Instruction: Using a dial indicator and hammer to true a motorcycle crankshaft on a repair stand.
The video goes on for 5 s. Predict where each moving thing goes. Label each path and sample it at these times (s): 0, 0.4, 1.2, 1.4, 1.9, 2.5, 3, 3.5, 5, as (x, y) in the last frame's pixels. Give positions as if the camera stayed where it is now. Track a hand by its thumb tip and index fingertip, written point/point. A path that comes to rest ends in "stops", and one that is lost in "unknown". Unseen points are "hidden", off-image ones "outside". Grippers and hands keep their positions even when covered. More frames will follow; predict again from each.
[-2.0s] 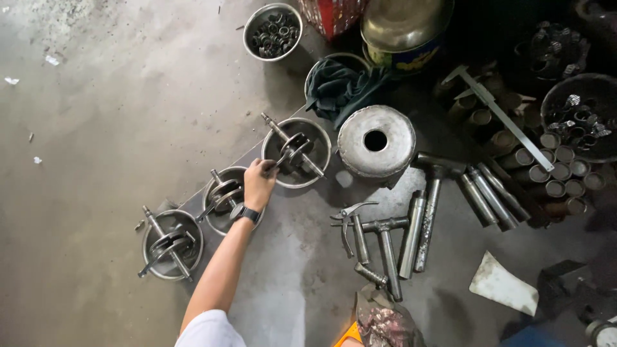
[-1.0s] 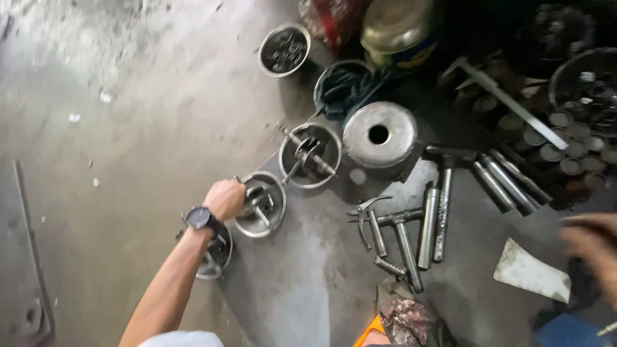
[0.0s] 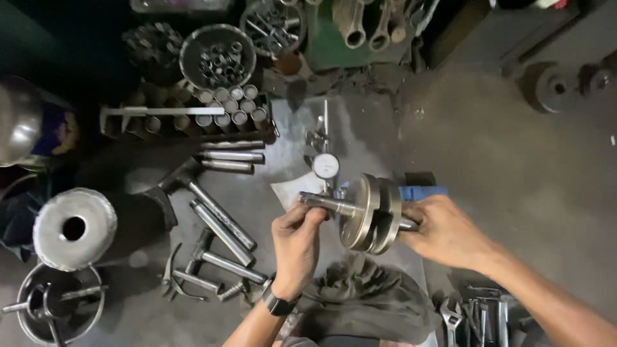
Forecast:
steel crankshaft with connecting rod: (369, 214) (375, 207) (366, 208) (366, 211) (365, 210) (365, 214) (367, 223) stops
dial indicator on magnetic stand: (325, 159) (325, 159) (325, 159) (325, 159) (325, 159) (325, 159) (335, 162) (335, 166) (333, 172)
left hand: (323, 212)/(328, 212) (340, 215)/(343, 222) (342, 221)/(340, 215) (351, 224)/(338, 207) (352, 222)/(340, 206) (314, 173)/(299, 142) (324, 170)/(313, 135) stops
right hand: (397, 233)/(401, 224) (407, 216)/(409, 202) (400, 208)/(400, 203) (404, 207)/(401, 215) (402, 214)/(399, 206) (404, 210)/(399, 205) (405, 217)/(402, 210) (409, 216)/(409, 221) (407, 220)/(405, 215)

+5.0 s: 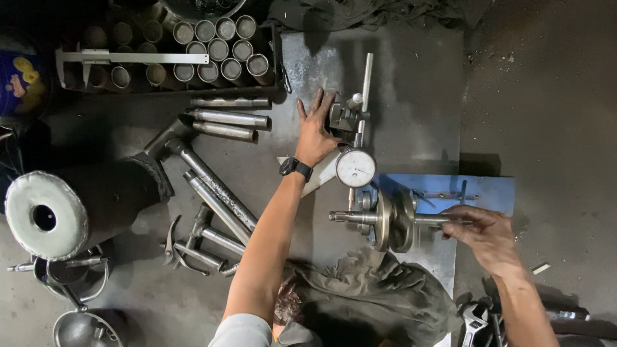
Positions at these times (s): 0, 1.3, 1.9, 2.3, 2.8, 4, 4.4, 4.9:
left hand: (349, 138)/(335, 93) (347, 139)/(335, 93) (344, 145)/(327, 95) (355, 242)/(348, 214) (372, 250)/(359, 213) (316, 210)/(317, 202) (359, 239)/(355, 228) (342, 157)/(316, 110)
right hand: (448, 227)/(446, 216) (452, 220)/(443, 217) (449, 223)/(443, 202) (446, 222)/(441, 217) (452, 218)/(443, 207) (450, 219)/(441, 220) (446, 228)/(442, 212) (445, 220)/(440, 217)

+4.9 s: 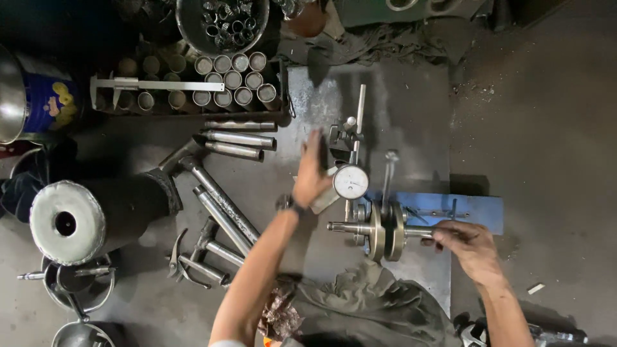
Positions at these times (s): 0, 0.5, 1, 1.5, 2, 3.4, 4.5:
steel crankshaft with connecting rod: (387, 230) (388, 231) (388, 231) (388, 231) (388, 231) (388, 230) (577, 321)
left hand: (340, 173)/(317, 130) (343, 156)/(333, 119) (342, 160)/(333, 119) (343, 158)/(333, 120) (341, 173)/(323, 131) (346, 245)/(346, 237) outside
right hand: (436, 233)/(432, 231) (456, 225)/(444, 221) (438, 231)/(434, 235) (441, 233)/(434, 225) (437, 234)/(433, 223) (442, 231)/(434, 217) outside/(564, 318)

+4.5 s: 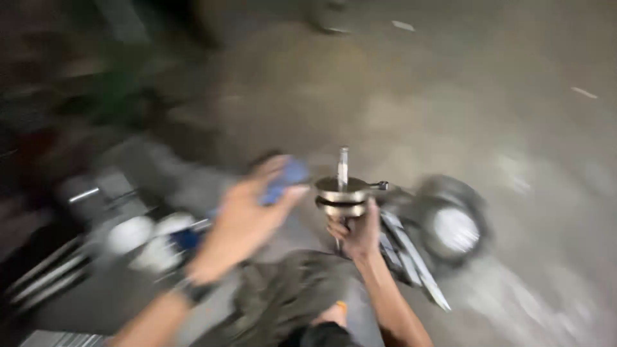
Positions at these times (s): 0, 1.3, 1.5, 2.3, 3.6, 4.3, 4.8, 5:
steel crankshaft with connecting rod: (342, 196) (272, 237) (213, 255) (203, 246) (217, 242) (215, 243) (212, 300) (221, 308)
left hand: (297, 194)/(283, 170) (223, 260)/(223, 249) (176, 287)/(172, 272) (186, 269)/(187, 267) (196, 273)/(189, 258) (189, 271)/(193, 268) (108, 322)/(139, 300) (121, 333)/(154, 312)
right hand: (370, 198)/(338, 199) (313, 260)/(289, 187) (260, 241)/(249, 222) (222, 237)/(215, 224) (254, 211)/(257, 214) (252, 226)/(250, 213) (275, 263)/(267, 265) (256, 261)/(245, 268)

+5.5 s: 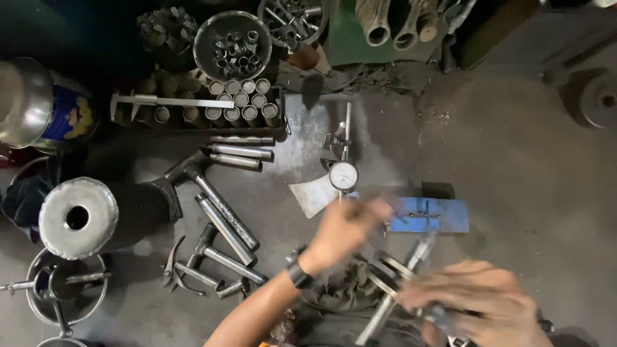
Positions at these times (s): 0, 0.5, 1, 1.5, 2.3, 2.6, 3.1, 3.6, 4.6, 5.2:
steel crankshaft with connecting rod: (393, 280) (384, 229) (376, 208) (375, 212) (374, 217) (374, 218) (374, 218) (373, 220) (379, 228) (378, 229)
left hand: (367, 207)/(373, 206) (330, 169)/(322, 127) (329, 166)/(309, 132) (347, 232)/(337, 204) (357, 233)/(348, 210) (357, 233)/(346, 209) (357, 232)/(346, 206) (325, 172)/(309, 144) (330, 162)/(319, 132) (329, 165)/(319, 132)
right hand: (425, 329)/(412, 308) (423, 264)/(413, 235) (393, 223)/(399, 206) (384, 231)/(387, 211) (411, 214)/(406, 222) (409, 225)/(407, 215) (413, 217)/(407, 225) (407, 231)/(406, 211) (417, 220)/(412, 231) (420, 219)/(414, 234)

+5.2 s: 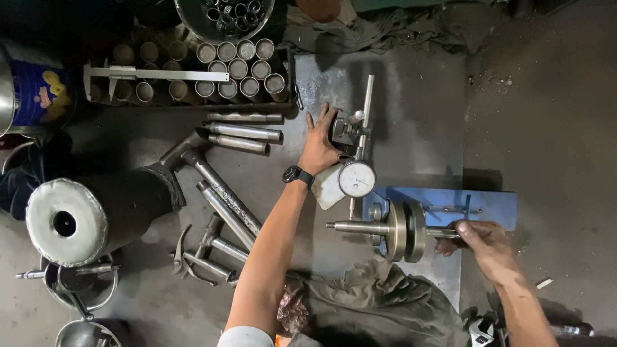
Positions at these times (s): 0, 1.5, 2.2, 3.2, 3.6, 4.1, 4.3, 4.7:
left hand: (349, 150)/(338, 109) (349, 151)/(338, 108) (341, 174)/(323, 133) (342, 176)/(321, 137) (350, 153)/(339, 107) stops
right hand: (458, 227)/(447, 238) (454, 233)/(445, 238) (462, 228)/(447, 217) (449, 243)/(446, 217) (457, 234)/(447, 233) (453, 242)/(448, 222) (462, 233)/(449, 222) (453, 239)/(448, 233)

